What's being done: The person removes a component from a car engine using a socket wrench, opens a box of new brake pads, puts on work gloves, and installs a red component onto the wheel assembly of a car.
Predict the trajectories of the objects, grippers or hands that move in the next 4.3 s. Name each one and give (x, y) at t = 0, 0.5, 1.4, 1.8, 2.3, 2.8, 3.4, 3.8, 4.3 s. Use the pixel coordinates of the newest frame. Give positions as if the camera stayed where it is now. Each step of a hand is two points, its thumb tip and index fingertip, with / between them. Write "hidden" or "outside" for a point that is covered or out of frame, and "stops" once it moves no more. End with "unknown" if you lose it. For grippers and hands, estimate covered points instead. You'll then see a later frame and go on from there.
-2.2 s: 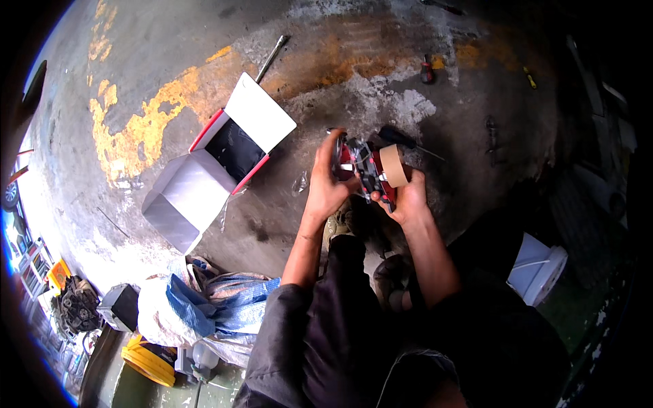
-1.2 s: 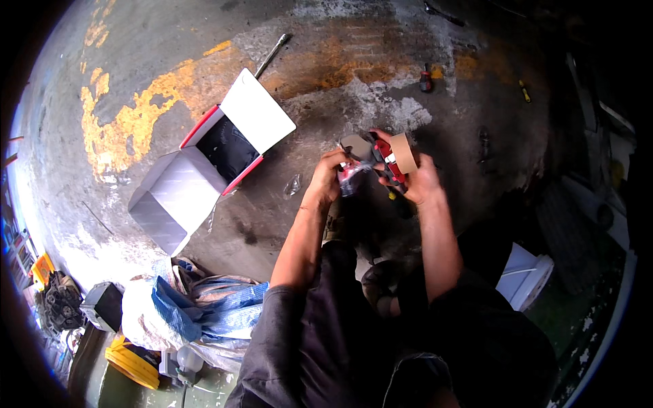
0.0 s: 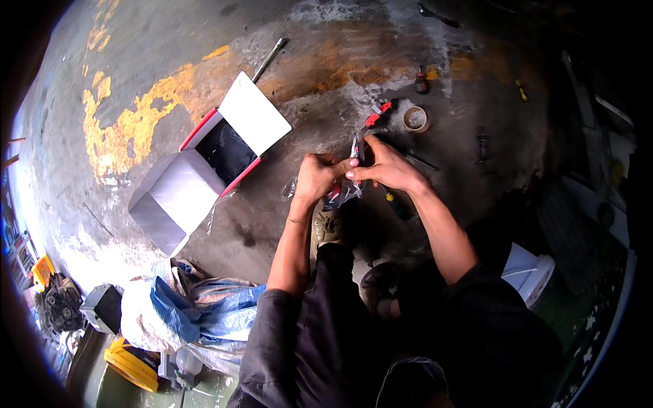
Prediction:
red and black brake pad: (356, 161) (374, 163) (361, 139) (348, 80) (353, 84) stops
red and black brake pad: (336, 191) (349, 207) (282, 202) (325, 201) (322, 170) (328, 177) (277, 163) (310, 166) (310, 183)
clear plastic wrap: (345, 190) (351, 209) (304, 162) (302, 163) (315, 149) (316, 150) (303, 166) (301, 153) (312, 149)
small red and white packet: hidden hidden hidden hidden (328, 169) hidden hidden hidden (303, 188)
left hand: (351, 163)/(337, 176) (368, 184)/(355, 197) (276, 172)/(282, 178) (310, 175)/(325, 181) (330, 184)/(317, 158) (309, 152)/(322, 149) (259, 153)/(263, 154) (276, 146)/(281, 145) (282, 159)/(287, 163)
right hand: (351, 169)/(357, 154) (388, 139)/(380, 134) (360, 151)/(360, 131) (349, 90)/(351, 68) (339, 174)/(337, 166) (340, 170)/(336, 169) (367, 126)/(365, 141) (328, 170)/(339, 164) (342, 178)/(346, 178)

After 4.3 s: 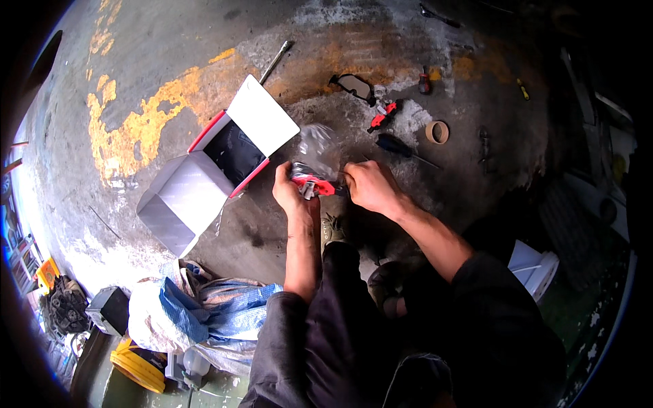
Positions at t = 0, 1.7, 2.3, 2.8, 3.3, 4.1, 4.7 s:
red and black brake pad: (315, 185) (386, 139) (353, 183) (389, 136) (372, 170) (360, 158) (372, 152)
clear plastic wrap: (316, 151) (332, 181) hidden hidden hidden hidden hidden
small red and white packet: (308, 190) (393, 152) (367, 190) (405, 141) (382, 168) (372, 164) (384, 158)
thin rubber band: hidden hidden (343, 176) (362, 183) (331, 175) (330, 174) (359, 178)
left hand: (287, 162)/(292, 165) (294, 228)/(301, 227) (330, 182)/(342, 160) (331, 214)/(330, 206) (293, 190)/(299, 180) (313, 181)/(310, 177) (336, 176)/(340, 191)
right hand: (346, 179)/(350, 179) (402, 141)/(395, 129) (372, 177)/(361, 160) (405, 143)/(396, 151) (391, 162)/(382, 170) (383, 161)/(371, 168) (397, 150)/(389, 161)

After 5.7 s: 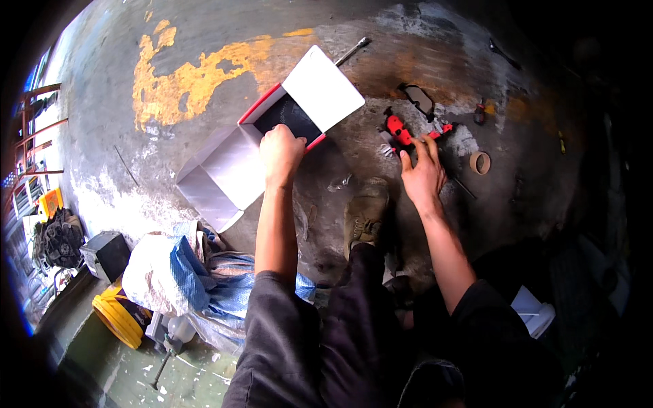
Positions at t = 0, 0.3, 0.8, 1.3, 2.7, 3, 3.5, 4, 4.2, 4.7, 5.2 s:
black dotted work glove: (290, 117) (289, 118) (320, 141) (370, 145) (389, 163) (386, 181) (420, 166) (401, 117) (389, 125) (384, 129) (397, 120)
black dotted work glove: hidden hidden (308, 144) (266, 160) hidden hidden hidden hidden hidden hidden hidden
left hand: (295, 143)/(282, 138) (282, 136)/(270, 125) (317, 168)/(299, 147) (256, 199)/(254, 186) (400, 185)/(388, 203) (403, 200)/(388, 201) (396, 204)/(395, 197) (397, 142)/(393, 126) (385, 125)/(384, 122) (393, 116)/(398, 111) (411, 116)/(410, 84)
right hand: (404, 153)/(412, 140) (360, 166)/(362, 158) (333, 149)/(323, 157) (404, 147)/(402, 153) (399, 209)/(406, 200) (397, 208)/(407, 215) (433, 172)/(442, 183) (409, 175)/(413, 190) (410, 166)/(418, 183) (374, 200)/(386, 208) (395, 168)/(401, 175)

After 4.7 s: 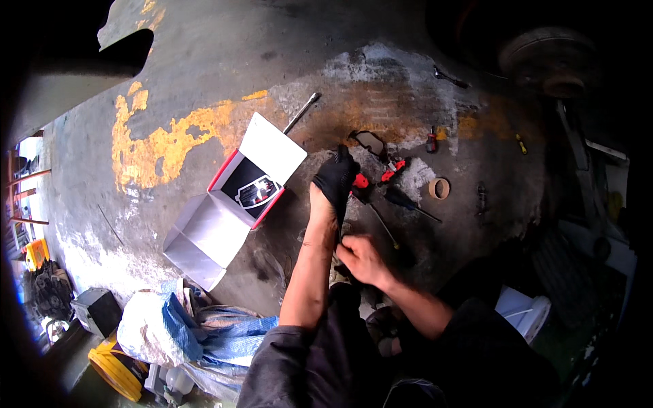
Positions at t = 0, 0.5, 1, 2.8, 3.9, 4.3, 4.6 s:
black dotted work glove: hidden hidden hidden hidden (375, 186) (372, 218) (382, 214)
left hand: (344, 165)/(348, 160) (359, 164)/(355, 134) (359, 166)/(355, 145) (419, 209)/(432, 190) (337, 212)/(341, 206) (369, 239)/(369, 209) (380, 235)/(384, 228)
right hand: (338, 243)/(350, 249) (351, 213)/(357, 218) (340, 255)/(357, 260) (366, 271)/(388, 269) (391, 201)/(396, 192) (369, 232)/(370, 221) (384, 222)/(386, 218)

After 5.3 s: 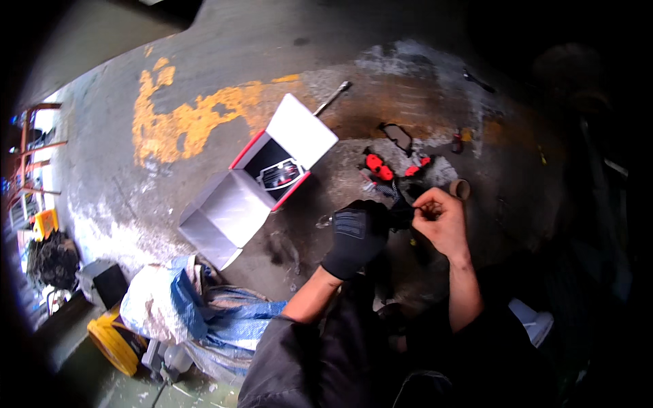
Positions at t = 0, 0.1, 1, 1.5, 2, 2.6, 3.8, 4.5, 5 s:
black dotted work glove: (402, 204) (402, 203) (385, 184) (395, 165) (415, 178) hidden hidden hidden hidden
left hand: (392, 222)/(387, 216) (393, 228)/(388, 225) (374, 212)/(377, 209) (383, 200)/(377, 203) (419, 239)/(417, 230) (402, 216)/(394, 211) (408, 197)/(406, 179) (409, 152)/(406, 142) (423, 185)/(412, 185)
right hand: (415, 212)/(417, 209) (406, 225)/(410, 222) (386, 224)/(377, 213) (395, 162)/(389, 152) (414, 154)/(390, 141) (389, 164)/(389, 131) (371, 159)/(371, 134) (405, 123)/(405, 104) (385, 139)/(399, 108)

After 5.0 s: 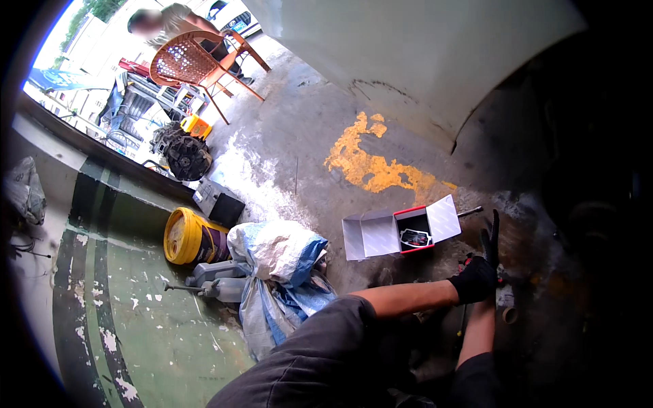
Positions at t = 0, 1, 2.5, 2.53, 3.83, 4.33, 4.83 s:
left hand: (489, 282)/(484, 279) (486, 283)/(477, 265) (496, 265)/(490, 259) (498, 263)/(491, 258) (445, 273)/(444, 275) (447, 273)/(449, 277) (468, 255)/(473, 258)
right hand: (484, 239)/(498, 228) (452, 248)/(467, 227) (463, 251)/(479, 234) (470, 252)/(486, 234) (479, 269)/(490, 261) (488, 260)/(492, 257) (486, 267)/(483, 260)

